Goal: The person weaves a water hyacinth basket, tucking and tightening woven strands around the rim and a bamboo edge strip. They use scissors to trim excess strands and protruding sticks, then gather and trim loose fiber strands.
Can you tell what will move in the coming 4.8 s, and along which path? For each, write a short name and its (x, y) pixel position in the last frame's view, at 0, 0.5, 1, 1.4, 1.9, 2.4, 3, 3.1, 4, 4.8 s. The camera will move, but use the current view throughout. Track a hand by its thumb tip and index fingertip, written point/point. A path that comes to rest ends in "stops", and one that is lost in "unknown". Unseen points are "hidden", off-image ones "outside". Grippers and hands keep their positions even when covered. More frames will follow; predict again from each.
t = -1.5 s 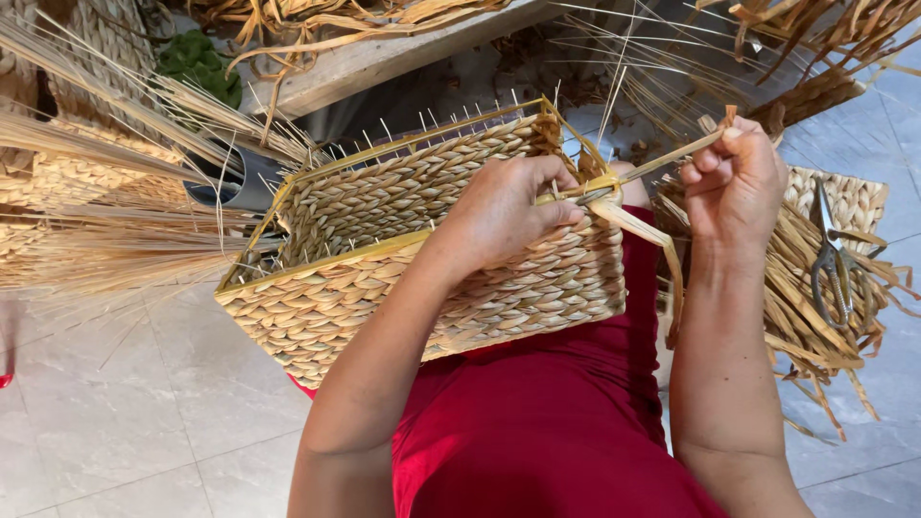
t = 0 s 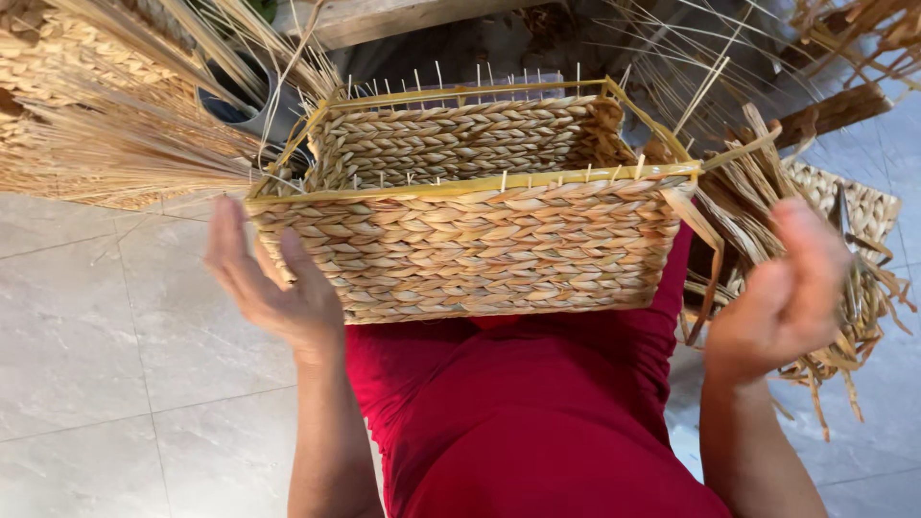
left hand: (280, 225)/(229, 207) (504, 195)/(493, 180) (514, 196)/(493, 193) (513, 195)/(498, 189) (611, 180)/(616, 139) (607, 187)/(610, 173) (612, 162)/(617, 172) (621, 156)/(627, 168) (642, 175)/(656, 163) (554, 178)/(555, 169)
right hand: (767, 257)/(780, 219) (564, 259)/(568, 215) (563, 258)/(567, 210) (558, 261)/(567, 202) (605, 253)/(607, 208) (589, 257)/(613, 197) (596, 244)/(615, 188) (592, 246)/(616, 184) (682, 238)/(689, 214) (687, 245)/(704, 220)

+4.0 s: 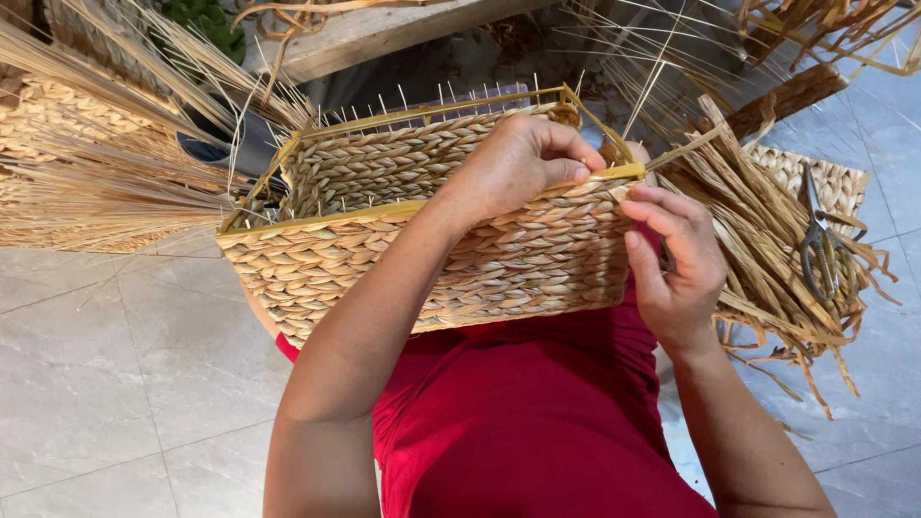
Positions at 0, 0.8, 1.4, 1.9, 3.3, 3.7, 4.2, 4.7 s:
woven water hyacinth basket: (432, 216) (440, 221) (428, 228) (432, 224) (413, 229) (434, 224) (446, 222) (443, 236)
left hand: (590, 175)/(603, 162) (503, 186)/(504, 177) (511, 187)/(505, 176) (464, 172)/(462, 152) (458, 200)/(467, 146) (458, 185)/(449, 188) (256, 261)/(239, 242) (264, 310)/(282, 282)
right hand: (630, 231)/(631, 208) (644, 237)/(657, 212) (609, 263)/(605, 249) (588, 260)/(582, 253) (558, 180)/(554, 170) (675, 190)/(677, 184) (639, 261)/(645, 244) (601, 252)/(624, 211)

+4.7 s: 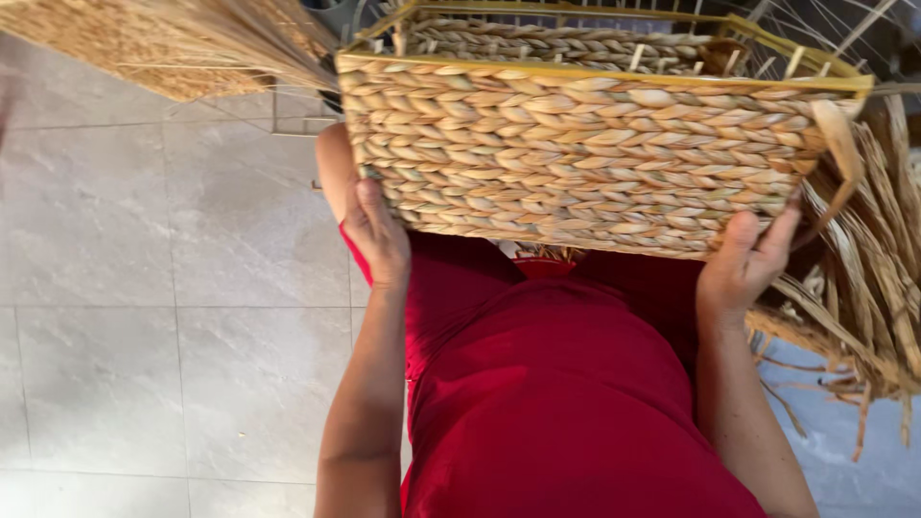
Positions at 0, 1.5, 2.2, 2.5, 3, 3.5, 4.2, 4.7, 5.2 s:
woven water hyacinth basket: (583, 137) (577, 111) (542, 139) (710, 139) (627, 135) (607, 138) (602, 152) (622, 133) (608, 144)
dried water hyacinth strand: (895, 88) (864, 103) (908, 19) outside (644, 175) (664, 322) (690, 226) (664, 210) (570, 196)
left hand: (358, 165)/(377, 145) (836, 80)/(902, 30) outside (698, 11)/outside (469, 201)/(459, 150) (474, 221)/(460, 204) (482, 210)/(480, 193) (474, 205)/(466, 201) (500, 222)/(491, 204)
right hand: (752, 206)/(795, 167) (907, 109)/outside (825, 142)/(819, 111) (918, 227)/(885, 119) (728, 276)/(789, 203) (581, 251)/(572, 222) (580, 243)/(586, 171) (621, 237)/(643, 197) (600, 229)/(588, 166)

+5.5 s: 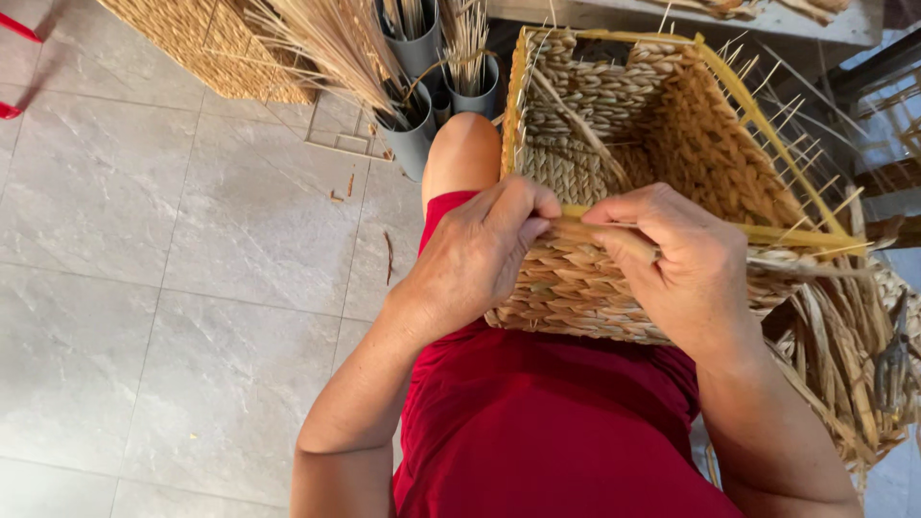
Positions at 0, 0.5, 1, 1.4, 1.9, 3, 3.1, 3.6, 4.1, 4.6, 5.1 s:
dried water hyacinth strand: (619, 239) (614, 228) (610, 235) (608, 239) (604, 237) (745, 242) (744, 241) (683, 291) (647, 294) (659, 274) (589, 187)
left hand: (540, 224)/(542, 208) (564, 234)/(587, 214) (585, 232)/(589, 216) (600, 207)/(587, 198) (588, 184)/(581, 177) (573, 249)/(587, 229) (567, 250)/(587, 234) (563, 267)/(582, 251) (547, 264)/(578, 253) (568, 264)/(575, 245) (555, 273)/(565, 261)
right hand: (601, 228)/(600, 210) (614, 234)/(635, 212) (620, 235)/(649, 236) (625, 244)/(654, 238) (622, 246)/(654, 242) (844, 304)/(869, 269) (850, 324)/(874, 289) (776, 386)/(788, 367) (684, 367)/(695, 343) (628, 174)/(590, 169) (636, 145)/(633, 155)

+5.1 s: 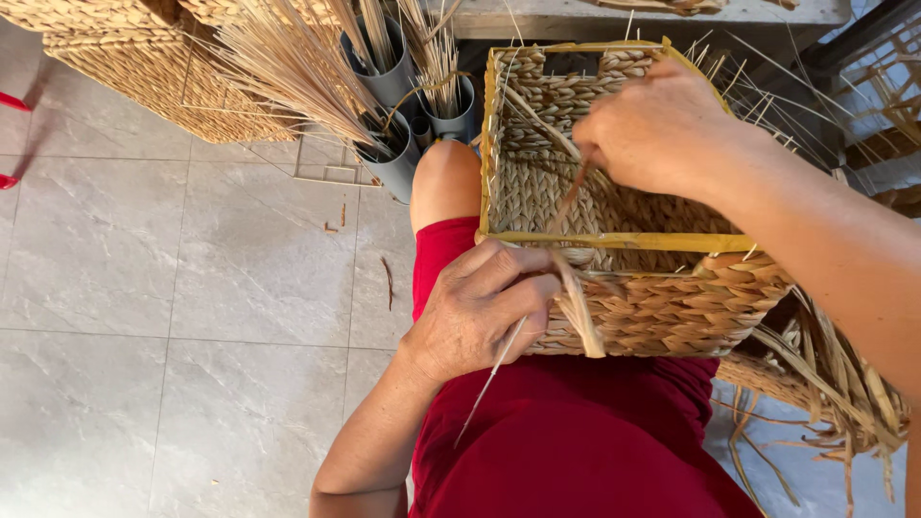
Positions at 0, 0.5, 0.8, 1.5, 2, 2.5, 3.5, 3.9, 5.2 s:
woven water hyacinth basket: (626, 209) (628, 212) (633, 211) (629, 206) (630, 201) (644, 208) (652, 217) (657, 218) (644, 222)
dried water hyacinth strand: (571, 201) (590, 261) (584, 216) hidden hidden hidden (694, 261) (677, 307) (693, 269)
left hand: (541, 301)/(548, 290) (538, 296)/(545, 282) (538, 286)/(555, 248) (612, 247)/(615, 208) (648, 271)/(564, 245) (555, 245)/(536, 229) (600, 238)/(594, 230) (603, 235)/(594, 233) (596, 234)/(591, 231)
right hand: (612, 156)/(610, 165) (586, 236)/(560, 233) (608, 211)/(581, 205) (671, 232)/(637, 226) (653, 256)/(662, 245) (736, 334)/(728, 302) (845, 312)/(849, 290) (711, 389)/(725, 388) (821, 226)/(811, 233)

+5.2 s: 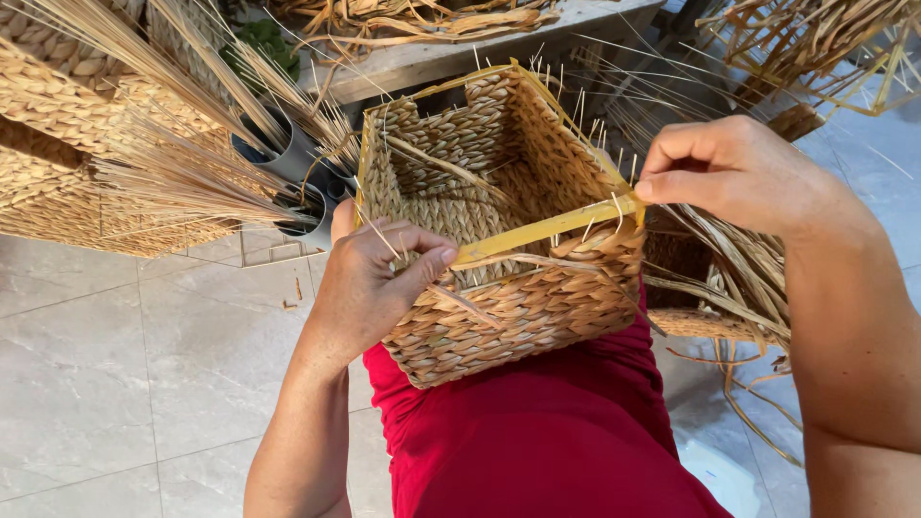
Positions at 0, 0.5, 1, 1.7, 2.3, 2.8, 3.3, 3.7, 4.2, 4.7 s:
woven water hyacinth basket: (497, 230) (495, 231) (495, 226) (490, 220) (481, 216) (482, 216) (477, 215) (477, 214) (471, 216) (487, 212)
dried water hyacinth strand: (540, 260) (545, 261) (543, 263) (508, 262) (558, 263) (591, 261) (517, 279) (511, 288) (477, 283) (495, 303)
left hand: (447, 256)/(446, 253) (450, 253)/(450, 249) (461, 265)/(462, 254) (418, 291)/(378, 247) (447, 276)/(420, 258) (436, 270)/(429, 260) (437, 288)/(437, 259) (430, 282)/(435, 257) (376, 230)/(417, 230) (411, 246)/(426, 242)
right hand: (649, 188)/(648, 196) (649, 206)/(662, 198) (634, 215)/(629, 204) (551, 272)/(563, 260) (631, 289)/(610, 293) (773, 233)/(754, 240) (558, 288)/(561, 278) (563, 308)/(574, 302) (505, 296)/(514, 292) (486, 258)/(462, 233)

